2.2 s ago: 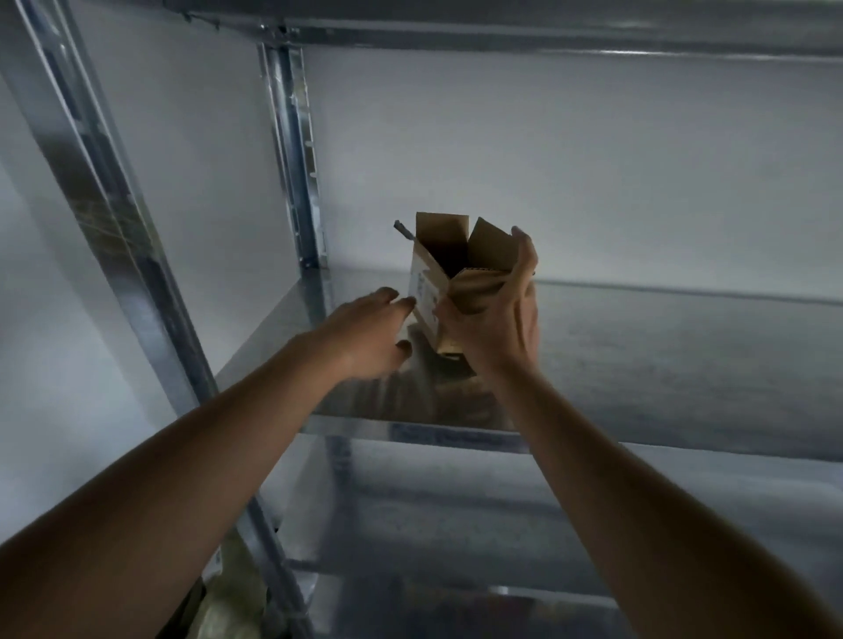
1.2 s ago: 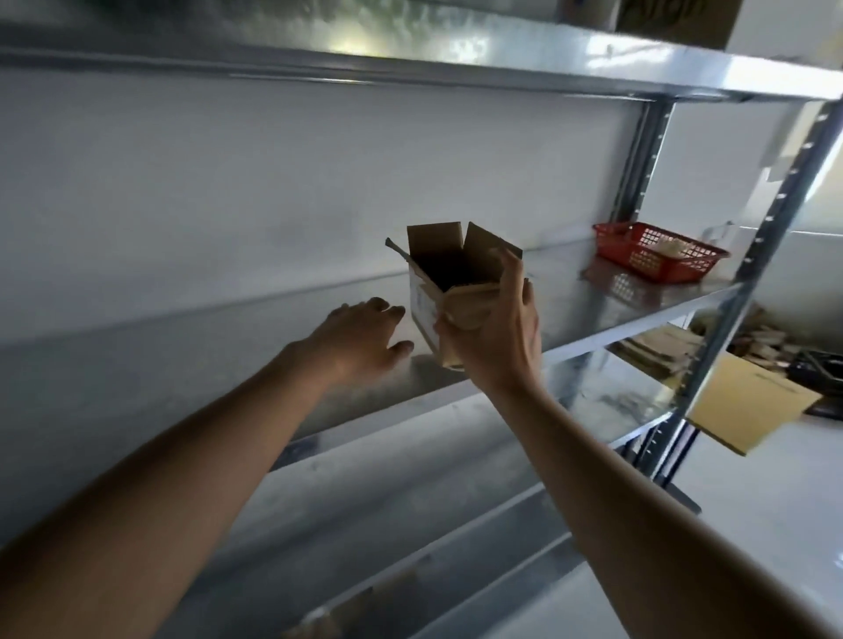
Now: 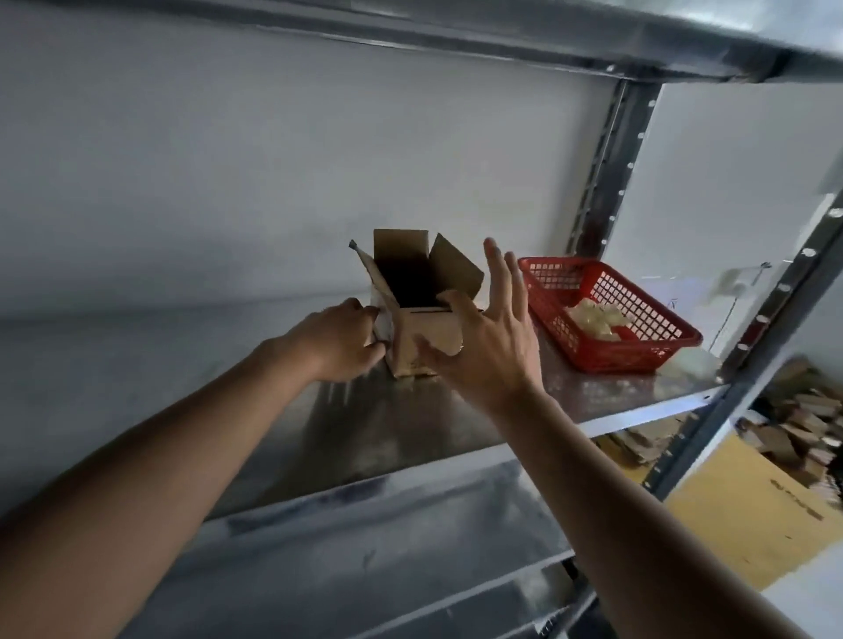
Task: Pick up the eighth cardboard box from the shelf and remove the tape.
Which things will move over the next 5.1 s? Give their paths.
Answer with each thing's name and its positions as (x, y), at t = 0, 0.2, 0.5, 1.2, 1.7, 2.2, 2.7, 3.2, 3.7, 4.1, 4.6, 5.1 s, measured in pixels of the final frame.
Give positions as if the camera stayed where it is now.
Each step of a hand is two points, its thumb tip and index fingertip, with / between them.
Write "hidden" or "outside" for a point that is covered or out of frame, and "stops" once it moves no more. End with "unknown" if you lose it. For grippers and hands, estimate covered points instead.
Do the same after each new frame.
small brown cardboard box: (421, 314) (418, 309) (421, 307) (357, 335) (388, 381) (398, 387) (416, 388) (407, 381) (407, 384) (413, 383) (412, 394) (415, 388)
short piece of clear tape: hidden hidden hidden hidden (398, 347) (398, 347) (420, 356) (426, 335) (425, 339) (435, 340) (422, 344) (441, 337)
left hand: (388, 341)/(379, 310) (394, 342)/(378, 336) (377, 348)/(357, 328) (336, 311)/(324, 287) (385, 394)/(397, 312) (403, 397)/(406, 315) (445, 378)/(413, 303) (410, 327)/(412, 309) (414, 326)/(417, 311) (419, 327)/(419, 314) (431, 334)/(432, 320) (434, 332)/(423, 313)
right hand: (417, 344)/(441, 301) (409, 333)/(416, 297) (424, 328)/(398, 274) (392, 351)/(391, 306) (458, 368)/(456, 334) (446, 346)/(427, 338) (458, 344)/(445, 341) (458, 342)/(468, 361) (459, 349)/(454, 346) (460, 348)/(463, 352) (440, 345)/(443, 341) (480, 334)/(480, 336)

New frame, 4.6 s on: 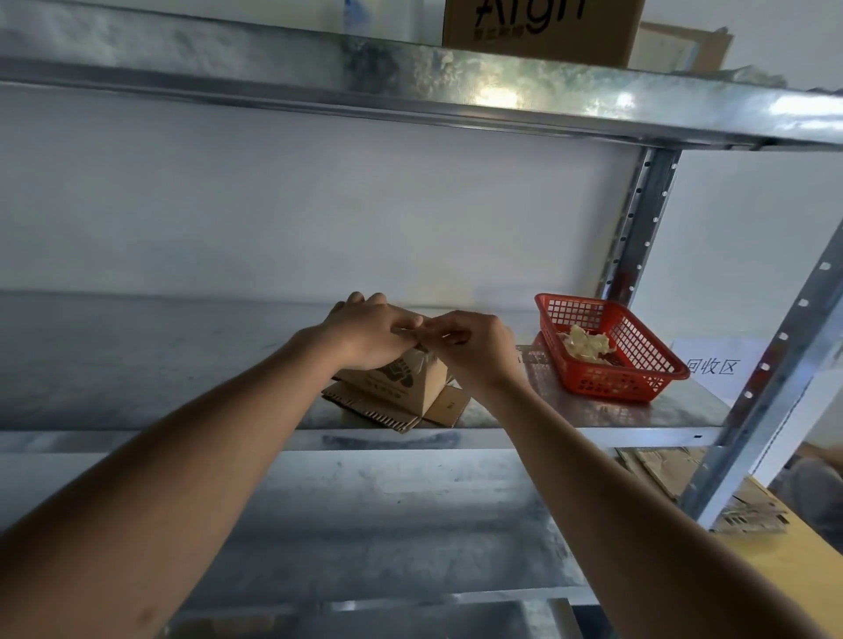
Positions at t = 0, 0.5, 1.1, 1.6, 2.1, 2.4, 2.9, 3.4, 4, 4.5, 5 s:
small brown cardboard box: (402, 373) (406, 370) (407, 372) (415, 368) (419, 367) (427, 363) (475, 361) (486, 358) (446, 367) (447, 372) (455, 374)
short piece of clear tape: (419, 339) (436, 337) (439, 337) (451, 338) (458, 348) (460, 337) (559, 327) hidden hidden hidden hidden
scrap of clear tape: hidden hidden hidden hidden hidden hidden hidden hidden (472, 353) (474, 359) (489, 336)
left hand: (419, 326)/(429, 322) (422, 326)/(424, 316) (425, 325)/(427, 313) (436, 320)/(429, 313) (443, 321)/(430, 310) (444, 316)/(434, 308) (496, 318)/(487, 313) (501, 314)/(498, 306) (449, 316)/(416, 318) (469, 327)/(472, 319) (473, 323)/(478, 343)
right hand: (419, 331)/(424, 331) (456, 331)/(454, 332) (436, 339)/(446, 337) (459, 343)/(458, 336) (465, 347)/(468, 352) (472, 335)/(467, 342) (573, 325)/(573, 323) (583, 330)/(594, 325) (473, 363)/(471, 323) (493, 357)/(491, 353) (517, 331)/(504, 330)

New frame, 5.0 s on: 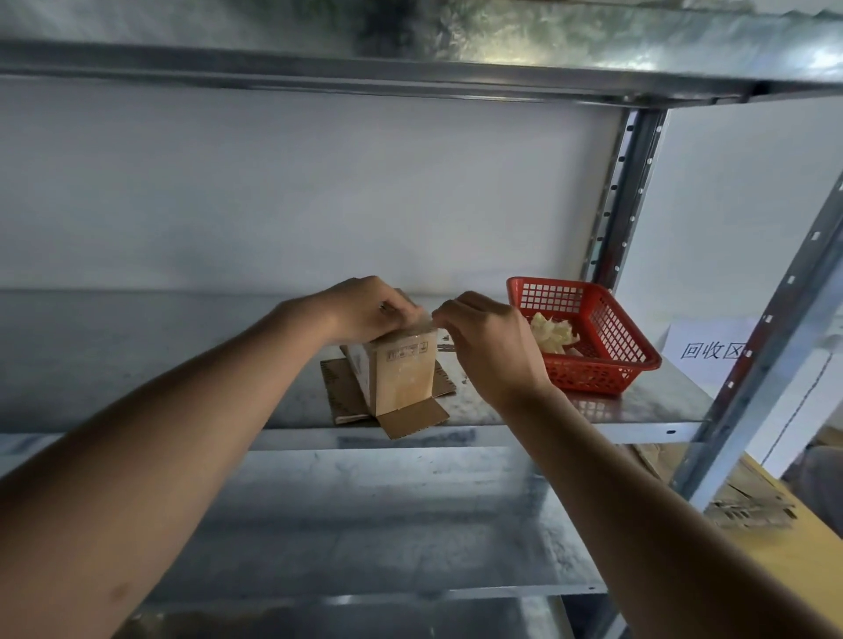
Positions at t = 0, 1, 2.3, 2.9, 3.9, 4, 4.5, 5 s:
small brown cardboard box: (391, 369) (389, 366) (392, 370) (392, 372) (417, 366) (421, 364) (446, 362) (440, 366)
scrap of clear tape: (424, 327) (419, 325) (421, 329) (411, 327) (451, 330) (469, 335) (546, 326) hidden
left hand: (414, 313)/(416, 335) (417, 312)/(428, 309) (409, 309)/(427, 301) (413, 310)/(428, 300) (438, 309)/(449, 306) (455, 317)/(456, 310) (478, 350)/(482, 304) (448, 375)/(461, 300)
right hand: (455, 321)/(441, 320) (418, 325)/(429, 322) (428, 330)/(432, 330) (412, 326)/(413, 328) (456, 325)/(471, 314) (477, 322)/(484, 319) (557, 327)/(555, 320) (500, 309)/(498, 293)

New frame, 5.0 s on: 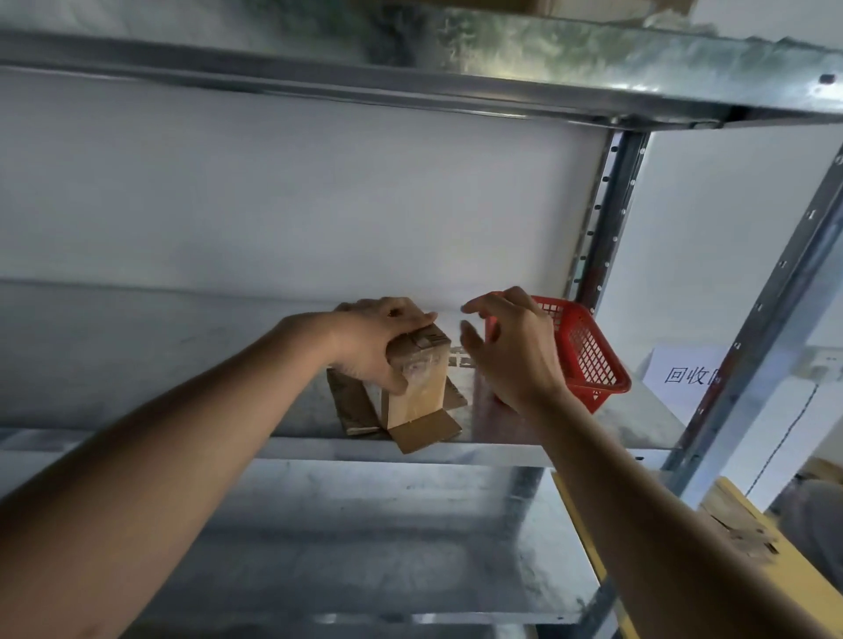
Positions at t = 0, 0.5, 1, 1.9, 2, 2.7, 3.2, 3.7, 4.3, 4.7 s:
small brown cardboard box: (403, 378) (367, 373) (341, 369) (329, 367) stops
left hand: (408, 388)/(430, 311) (394, 394)/(365, 316) (334, 316)/(336, 334) (325, 312)/(342, 298) (327, 310)/(347, 295) (331, 314)/(344, 300) (339, 323)/(328, 328) (338, 322)/(336, 319) stops
right hand: (466, 323)/(465, 306) (383, 356)/(401, 336) (383, 324)/(380, 329) (366, 333)/(368, 328) (375, 337)/(384, 321) (370, 329)/(369, 326) (366, 332)/(377, 324) (362, 331)/(364, 331) (357, 334)/(365, 328) (360, 322)/(364, 315)

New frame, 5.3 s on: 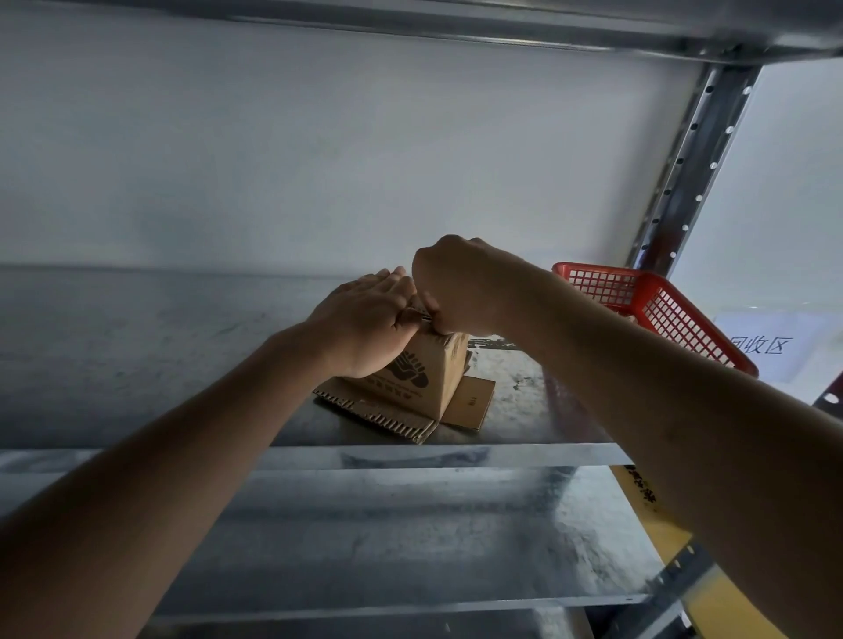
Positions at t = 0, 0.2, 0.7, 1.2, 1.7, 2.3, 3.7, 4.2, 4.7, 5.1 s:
small brown cardboard box: (412, 366) (412, 366) (409, 362) (411, 362) (411, 360) (413, 362) (415, 365) (377, 355) (376, 361) (383, 362)
long strip of clear tape: hidden hidden hidden hidden (461, 330) (470, 324) (434, 286) (412, 281) (400, 286) (402, 290)
left hand: (417, 310)/(411, 296) (416, 309)/(409, 304) (415, 303)/(416, 291) (412, 302)/(416, 291) (413, 301)/(421, 282) (417, 300)/(447, 284) (412, 304)/(446, 292) (377, 284)/(364, 294) (403, 305)/(385, 307) (405, 311)/(414, 301)
right hand: (438, 308)/(442, 294) (434, 311)/(444, 298) (452, 310)/(457, 314) (458, 313)/(471, 314) (466, 336)/(461, 332) (485, 331)/(489, 329) (449, 275)/(442, 283) (443, 285)/(432, 280) (420, 289)/(415, 263) (400, 295)/(403, 280)

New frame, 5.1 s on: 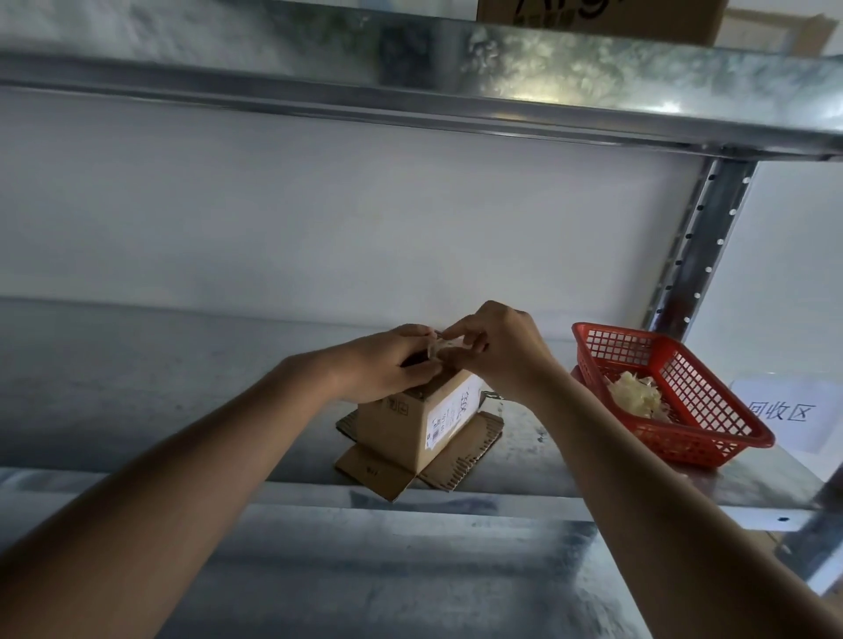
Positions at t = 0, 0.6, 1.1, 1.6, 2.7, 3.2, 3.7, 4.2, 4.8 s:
small brown cardboard box: (419, 410) (409, 398) (407, 399) (406, 399) (402, 395) (403, 393) (405, 395) stops
long strip of clear tape: (440, 345) (456, 335) (438, 338) (438, 341) (451, 336) (459, 343) (460, 348) (456, 365) (462, 374)
left hand: (442, 365)/(449, 355) (431, 386)/(434, 354) (415, 380)/(443, 340) (436, 376)/(448, 353) (434, 381)/(454, 341) (432, 382)/(450, 338) (441, 382)/(450, 359) (448, 387)/(447, 351) (435, 391)/(443, 352)
right hand: (438, 349)/(440, 336) (463, 335)/(477, 329) (449, 337)/(438, 336) (434, 346)/(438, 341) (456, 331)/(456, 333) (470, 346)/(465, 335) (461, 337)/(463, 355) (465, 362)/(468, 370) (469, 375)/(470, 378)

